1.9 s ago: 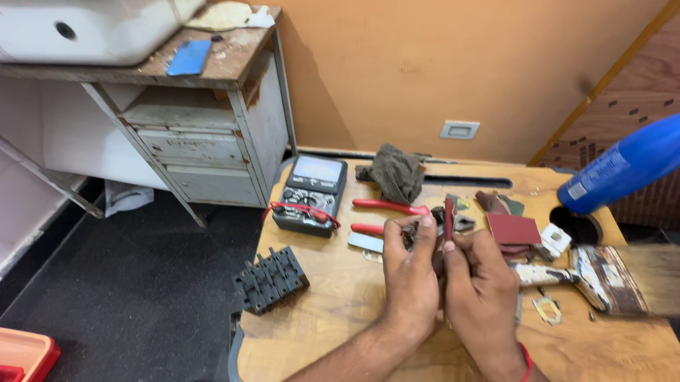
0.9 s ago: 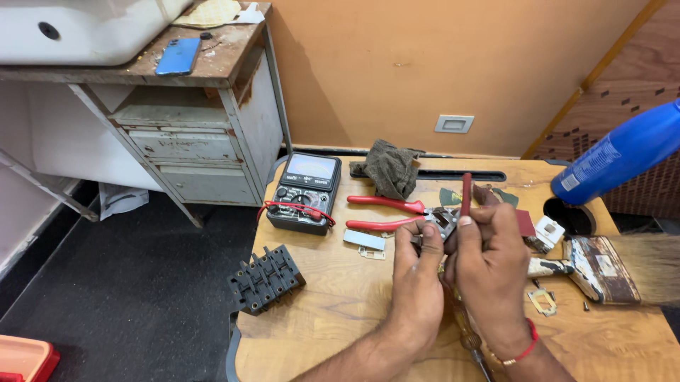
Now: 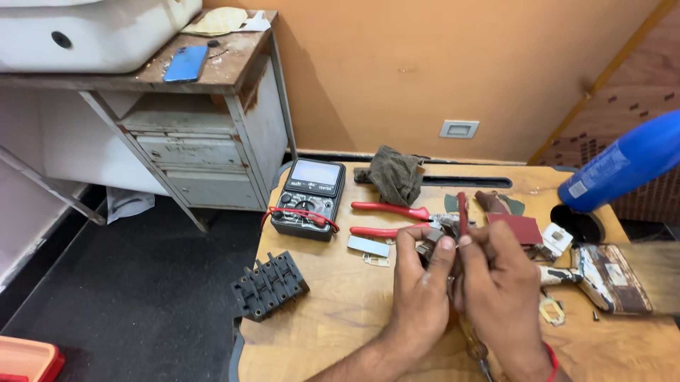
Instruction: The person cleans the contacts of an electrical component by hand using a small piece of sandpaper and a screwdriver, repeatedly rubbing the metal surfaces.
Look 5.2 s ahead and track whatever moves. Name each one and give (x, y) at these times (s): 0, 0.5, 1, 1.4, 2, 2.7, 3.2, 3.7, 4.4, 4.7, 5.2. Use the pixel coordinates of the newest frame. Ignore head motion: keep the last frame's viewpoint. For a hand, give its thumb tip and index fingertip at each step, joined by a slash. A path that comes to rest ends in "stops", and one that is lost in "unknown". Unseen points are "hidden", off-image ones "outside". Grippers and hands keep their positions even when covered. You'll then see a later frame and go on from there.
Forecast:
grey E-shaped metal core: (436, 246) (439, 254) (437, 250) (436, 252) (439, 251) (438, 254) (434, 241) (436, 236) (429, 229) (422, 243) (430, 235)
small folded red sandpaper strip: (463, 214) (466, 215) (459, 219) (461, 214) (467, 200) (461, 244) (449, 235) (452, 229) (440, 231) (440, 211) (446, 231)
yellow-handled screwdriver: hidden hidden (460, 312) (459, 309) (474, 271) hidden hidden hidden hidden hidden hidden
left hand: (447, 239)/(440, 234) (452, 247)/(439, 240) (448, 245)/(441, 240) (447, 249)/(439, 242) (442, 252)/(437, 245) (425, 236)/(433, 234) (433, 225)/(436, 236) (436, 216)/(441, 226) (420, 215)/(428, 222) (434, 222)/(437, 227) (421, 216)/(432, 230)
right hand: (467, 240)/(466, 246) (467, 238)/(470, 245) (465, 240)/(469, 242) (466, 239)/(469, 241) (472, 219)/(473, 225) (470, 275)/(469, 244) (473, 273)/(459, 241) (468, 263)/(461, 240) (449, 264)/(448, 238) (454, 241)/(450, 216) (461, 268)/(453, 239)

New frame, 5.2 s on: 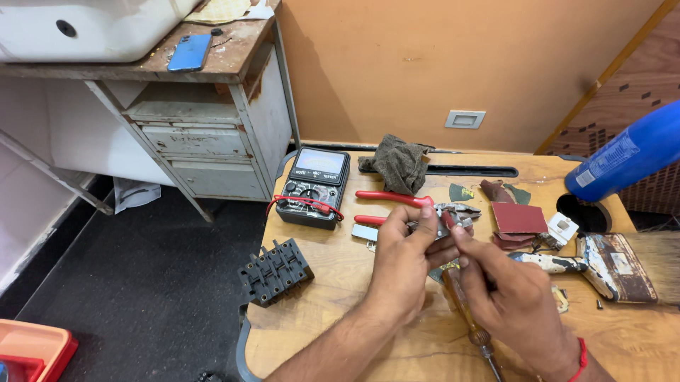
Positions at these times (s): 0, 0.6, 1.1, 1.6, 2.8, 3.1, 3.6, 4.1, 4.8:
grey E-shaped metal core: (433, 227) (438, 241) (441, 227) (437, 220) (449, 214) (449, 212) (442, 198) (445, 203) (445, 204)
small folded red sandpaper strip: (449, 223) (453, 217) (439, 224) (435, 226) (451, 224) (451, 230) (443, 233) (445, 218) (433, 239)
left hand: (424, 208)/(435, 222) (425, 214)/(446, 214) (413, 205)/(451, 192) (395, 194)/(452, 198) (409, 201)/(466, 193) (405, 194)/(471, 187) (398, 179)/(460, 173) (403, 184)/(467, 177) (391, 181)/(458, 176)
right hand: (464, 260)/(457, 231) (460, 246)/(463, 219) (449, 254)/(448, 224) (446, 254)/(444, 228) (459, 256)/(465, 230) (457, 261)/(464, 234) (448, 263)/(454, 236) (453, 247)/(455, 221) (447, 271)/(443, 241)

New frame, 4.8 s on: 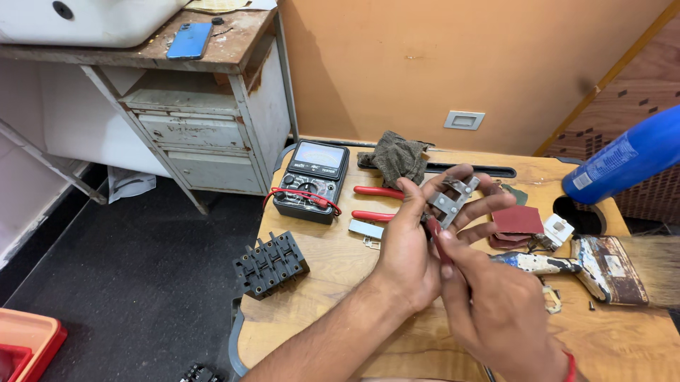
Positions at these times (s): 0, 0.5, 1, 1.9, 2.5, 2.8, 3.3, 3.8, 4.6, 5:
grey E-shaped metal core: (450, 201) (447, 218) (440, 220) (438, 222) (441, 234) (416, 211) (433, 237) stops
small folded red sandpaper strip: (437, 236) (442, 208) (438, 200) (487, 202) (456, 218) (467, 197) (445, 212) (448, 217) (459, 224) (451, 217)
yellow-handled screwdriver: hidden hidden hidden (496, 279) (491, 273) (488, 270) (465, 255) (483, 277) (481, 285) (467, 278)
left hand: (396, 175)/(465, 173) (409, 181)/(465, 191) (399, 185)/(452, 190) (399, 190)/(443, 195) (427, 206)/(446, 211) (417, 197)/(422, 196) (445, 207)/(447, 215) (450, 216)/(450, 218) (399, 201)/(434, 206) (438, 243)/(437, 207)
right hand: (450, 268)/(448, 238) (456, 237)/(453, 210) (453, 233)/(448, 200) (495, 233)/(497, 200) (458, 242)/(468, 214) (485, 223)/(469, 198) (462, 241)/(451, 212) (462, 248)/(466, 223) (472, 242)/(474, 240) (456, 241)/(458, 242)

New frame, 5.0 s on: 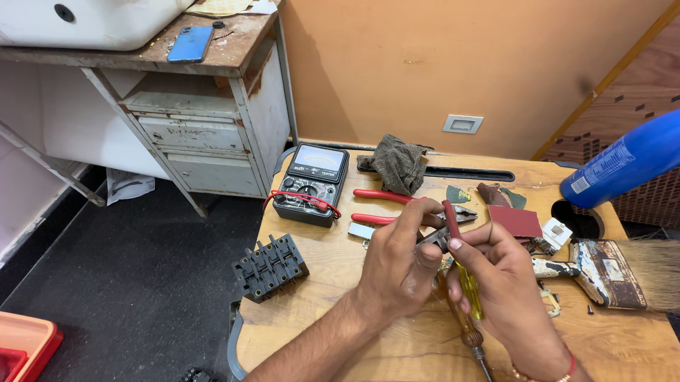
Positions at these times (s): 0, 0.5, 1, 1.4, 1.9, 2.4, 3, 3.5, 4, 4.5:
grey E-shaped metal core: (433, 241) (439, 240) (429, 244) (435, 240) (440, 253) (431, 249) (433, 249) (429, 246) (431, 243) (436, 246)
small folded red sandpaper strip: (452, 221) (466, 202) (477, 202) (450, 254) (466, 218) (438, 218) (446, 211) (434, 228) (435, 234) (451, 216)
yellow-handled screwdriver: (467, 281) (481, 268) hidden hidden hidden hidden hidden hidden hidden hidden
left hand: (439, 247)/(438, 211) (407, 205)/(456, 207) (408, 218)/(436, 216) (374, 218)/(451, 207) (372, 210)/(454, 226) (368, 207)/(452, 217) (375, 199)/(456, 219) (369, 196)/(449, 225) (378, 198)/(450, 218) (386, 201)/(449, 223)
right hand: (457, 245)/(458, 246) (473, 232)/(477, 230) (476, 232)/(493, 227) (464, 277)/(467, 272) (468, 242)/(483, 245) (445, 243)/(454, 250) (452, 232)/(465, 242) (440, 246)/(453, 256) (437, 252)/(452, 262) (454, 240)/(462, 240)

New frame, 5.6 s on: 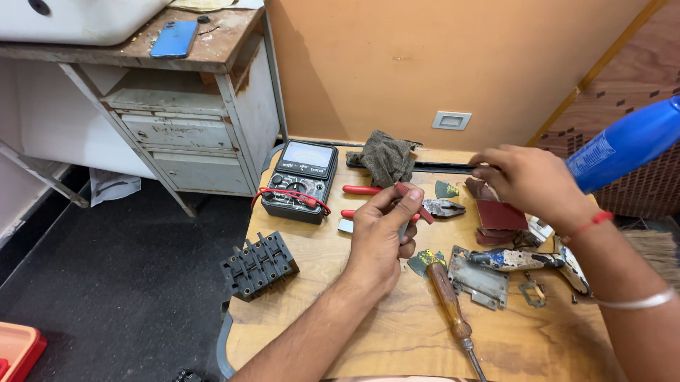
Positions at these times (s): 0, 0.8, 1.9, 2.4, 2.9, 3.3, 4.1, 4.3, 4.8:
grey E-shaped metal core: (404, 228) (410, 235) (415, 241) (420, 232) (418, 240) (425, 228) (427, 221) (441, 224) (453, 233)
small folded red sandpaper strip: (415, 204) (423, 216) (429, 217) (409, 237) (434, 211) (411, 248) (460, 210) (478, 212) (448, 265)
left hand: (414, 193)/(415, 199) (408, 190)/(427, 199) (364, 189)/(435, 206) (366, 186)/(442, 206) (365, 189)/(442, 211) (364, 184)/(447, 205) (418, 244)/(438, 204) (443, 260)/(451, 193) (450, 268)/(451, 195)
right hand: (480, 172)/(479, 164) (431, 229)/(434, 219) (433, 239)/(434, 205) (420, 262)/(412, 234) (440, 231)/(438, 205) (417, 269)/(414, 241) (470, 223)/(460, 202) (493, 229)/(483, 202) (472, 287)/(463, 254)

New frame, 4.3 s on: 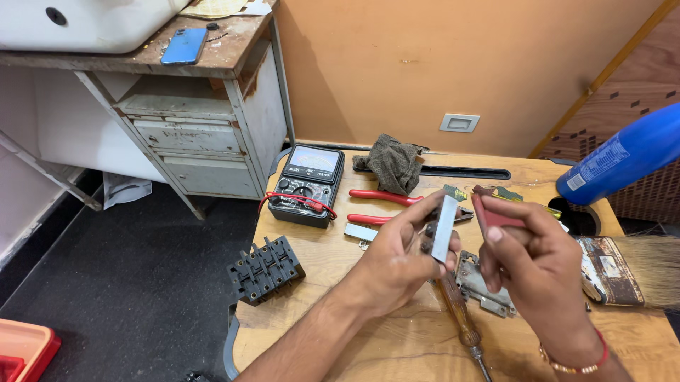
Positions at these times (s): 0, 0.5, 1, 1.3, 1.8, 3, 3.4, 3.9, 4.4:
grey E-shaped metal core: (442, 228) (454, 237) (451, 246) (449, 245) (439, 248) (449, 253) (443, 253) (450, 256) (444, 254)
small folded red sandpaper strip: (480, 215) (449, 269) (428, 254) (424, 252) (430, 268) (430, 266) (436, 274) (436, 260) (432, 271)
left hand: (444, 264)/(453, 196) (450, 272)/(452, 199) (438, 277)/(455, 222) (437, 278)/(454, 220) (426, 278)/(444, 223) (436, 281)/(454, 231) (428, 280)/(450, 229) (432, 283)/(457, 234) (428, 279)/(450, 226)
right hand: (495, 233)/(485, 206) (473, 292)/(463, 259) (450, 283)/(439, 251) (450, 281)/(438, 250) (452, 288)/(436, 261) (457, 294)/(442, 264) (466, 298)/(445, 266) (460, 288)/(448, 260) (455, 296)/(441, 269)

